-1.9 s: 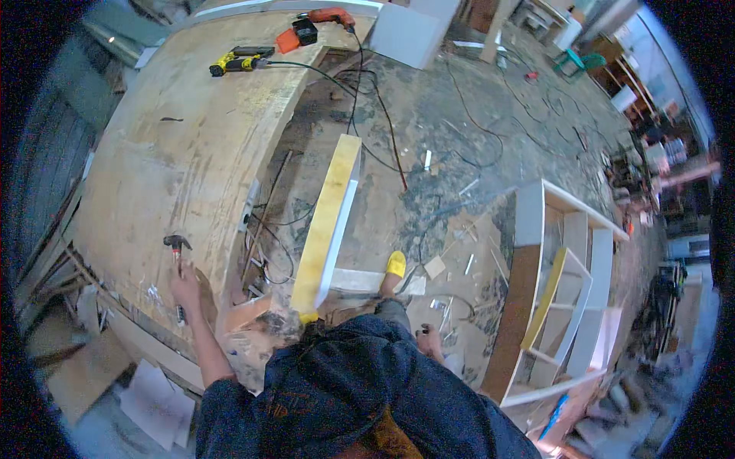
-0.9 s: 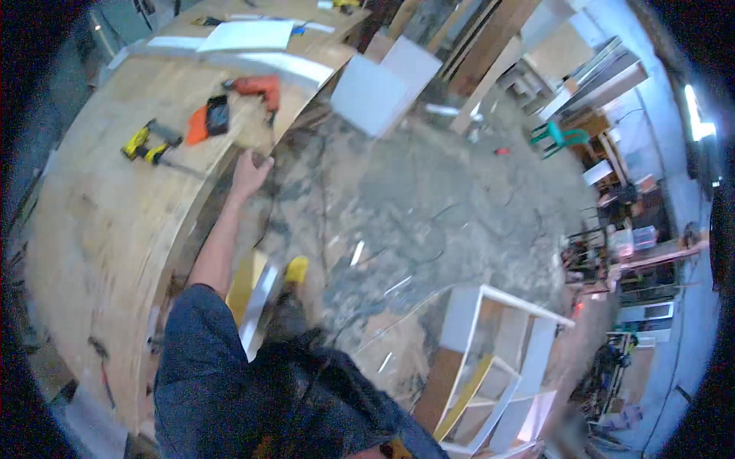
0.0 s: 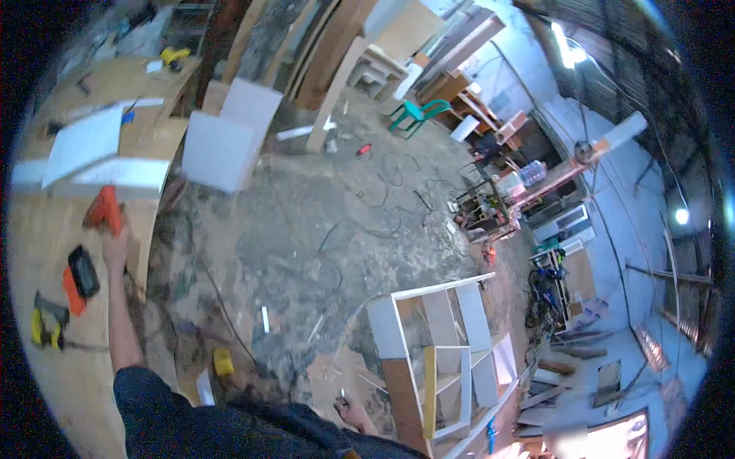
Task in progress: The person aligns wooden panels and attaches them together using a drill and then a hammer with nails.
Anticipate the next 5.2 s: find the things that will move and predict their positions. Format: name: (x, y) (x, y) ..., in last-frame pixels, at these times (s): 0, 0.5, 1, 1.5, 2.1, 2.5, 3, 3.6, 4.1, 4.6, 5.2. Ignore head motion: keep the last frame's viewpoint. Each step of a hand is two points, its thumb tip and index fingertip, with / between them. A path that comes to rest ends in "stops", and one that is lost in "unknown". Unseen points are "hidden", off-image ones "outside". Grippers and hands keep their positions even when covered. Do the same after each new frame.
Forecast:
orange corded drill: (106, 210) (263, 402) (315, 456) outside outside outside outside outside outside outside outside
left hand: (122, 228)/(117, 227) (302, 418)/(285, 411) outside/(332, 458) outside outside outside outside outside outside outside outside
right hand: (334, 403)/(337, 399) (311, 393)/(295, 385) (324, 447)/(306, 435) outside outside outside outside outside outside outside outside

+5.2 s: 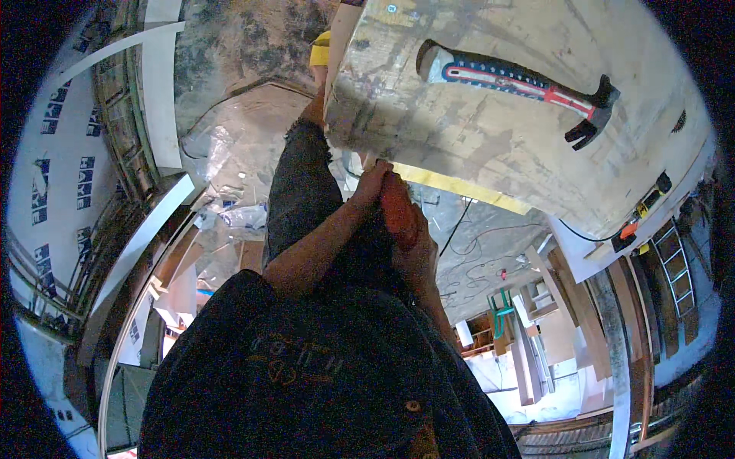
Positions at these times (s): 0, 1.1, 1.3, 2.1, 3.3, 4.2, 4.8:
orange corded drill: (397, 209) (390, 202) (393, 203) (405, 201) (418, 224) (395, 225) (397, 224)
left hand: (387, 165)/(391, 173) (386, 159)/(392, 169) (386, 154)/(393, 163) (378, 139)/(392, 145) (362, 160)/(379, 165) (370, 158)/(377, 156) (392, 187)/(392, 183)
right hand: (393, 229)/(417, 203) (390, 223)/(409, 194) (393, 224)/(412, 195) (396, 221)/(420, 187) (421, 250)/(436, 220) (401, 250)/(413, 222) (393, 249)/(411, 221)

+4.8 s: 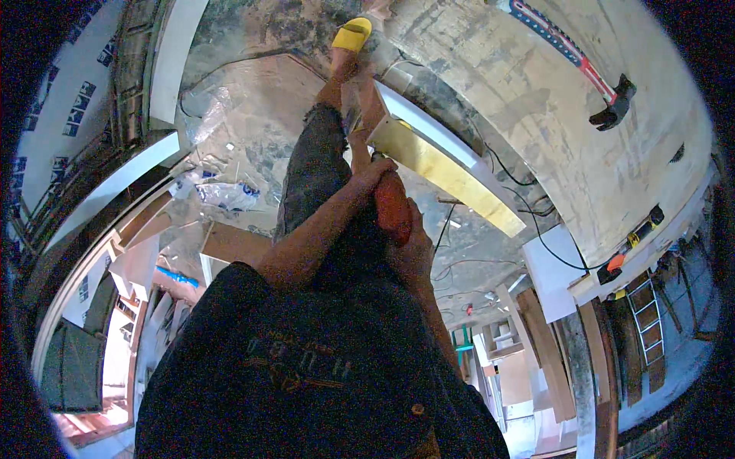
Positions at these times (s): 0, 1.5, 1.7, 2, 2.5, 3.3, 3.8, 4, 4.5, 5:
orange corded drill: (393, 207) (379, 205) (376, 202) (369, 203) (370, 203) (373, 201) (378, 203) (395, 215) (397, 250) (387, 261)
left hand: (394, 169)/(392, 168) (384, 163)/(385, 167) (379, 164)/(379, 166) (376, 165)/(376, 168) (376, 164)/(378, 170) (378, 164)/(379, 161) (380, 159)/(381, 159) (375, 158)/(376, 158) (381, 170)/(375, 160) (367, 184)/(362, 173)
right hand: (387, 229)/(412, 201) (377, 219)/(407, 196) (377, 221)/(404, 194) (374, 221)/(401, 193) (371, 215)/(399, 189) (368, 212)/(398, 187) (372, 217)/(402, 191) (390, 248)/(416, 224) (396, 276)/(414, 260) (382, 265)/(395, 256)

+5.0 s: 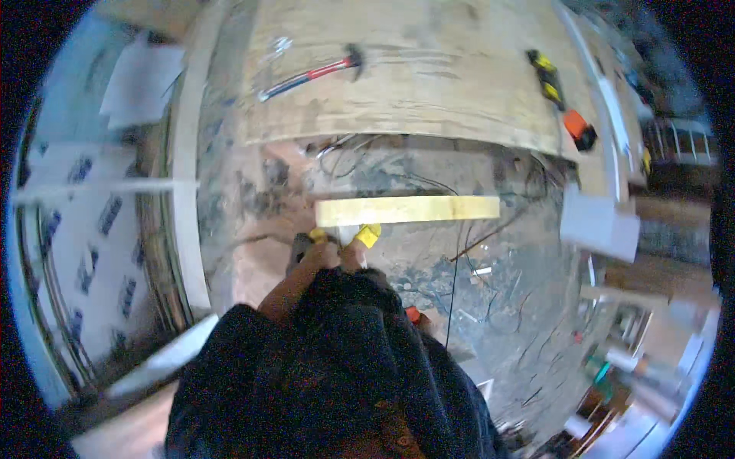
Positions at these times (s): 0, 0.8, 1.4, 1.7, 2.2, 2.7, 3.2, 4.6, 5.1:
orange corded drill: (413, 316) (414, 292) (487, 298) (555, 265) (576, 155) (559, 125) (559, 125) hidden hidden
wooden drawer frame with yellow side: (408, 210) (408, 210) (428, 194) (411, 205) (426, 208) (443, 203) (533, 274) (603, 310) (612, 298)
left hand: (333, 257)/(327, 254) (316, 261)/(308, 258) (445, 200)/(436, 190) (444, 202)/(433, 187) (443, 210)/(429, 205) (433, 233)/(426, 224) (544, 261)/(530, 253) (614, 275)/(614, 272) (607, 256)/(605, 254)
right hand: (401, 316)/(408, 302) (420, 310)/(427, 303) (499, 315)/(497, 313) (568, 272)/(564, 271) (599, 158)/(591, 155) (541, 265)/(543, 266) (473, 358)/(470, 357) (610, 316)/(609, 310) (617, 292)/(615, 288)

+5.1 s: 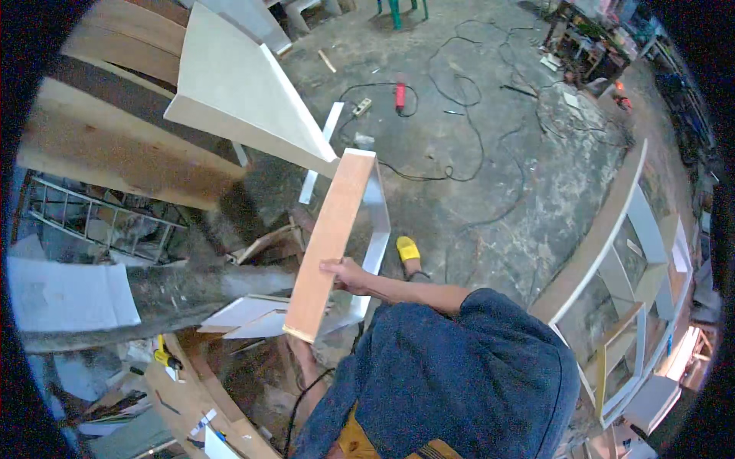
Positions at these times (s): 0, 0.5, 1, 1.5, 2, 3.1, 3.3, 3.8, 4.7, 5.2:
wooden drawer frame with yellow side: (342, 244) (339, 191) (354, 176) (370, 175) (350, 178) stops
left hand: (302, 332)/(303, 326) (312, 312)/(313, 315) (283, 289)/(285, 293) (288, 282)/(291, 287) (287, 283)/(289, 289) (318, 287)/(316, 290) (343, 281)/(340, 283) (418, 283)/(408, 279) (495, 212)/(488, 216) (492, 239)/(484, 239)
right hand: (324, 266)/(320, 264) (322, 206)/(324, 206) (331, 199)/(335, 202) (336, 211)/(347, 210) (321, 216)/(332, 216) (381, 306)/(381, 300) (397, 312)/(397, 305) (440, 329)/(440, 328) (544, 295)/(543, 299) (557, 303)/(556, 309)

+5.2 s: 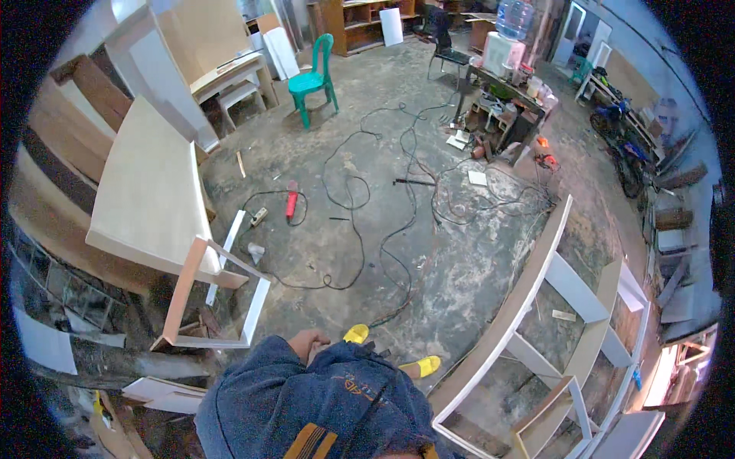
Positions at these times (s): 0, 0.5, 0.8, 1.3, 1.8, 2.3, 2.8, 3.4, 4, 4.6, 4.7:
wooden drawer frame with yellow side: (556, 420) (556, 420) (556, 420) (556, 420) (556, 420) (556, 420) (556, 420) (550, 432) (550, 427) (576, 431) (580, 436)
left hand: (328, 351)/(323, 350) (413, 338)/(412, 335) (402, 319)/(397, 320) (384, 284)/(386, 280) (443, 304)/(438, 303) (434, 399)/(435, 391) (457, 449)/(458, 444) (503, 434)/(508, 424) (523, 432)/(525, 425) (611, 451)/(618, 442) outside/(627, 451)
right hand: (418, 404)/(419, 409) (473, 396)/(468, 397) (447, 397)/(443, 398) (409, 393)/(402, 396) (374, 410)/(367, 413) outside (338, 433)/(333, 430) outside outside outside outside

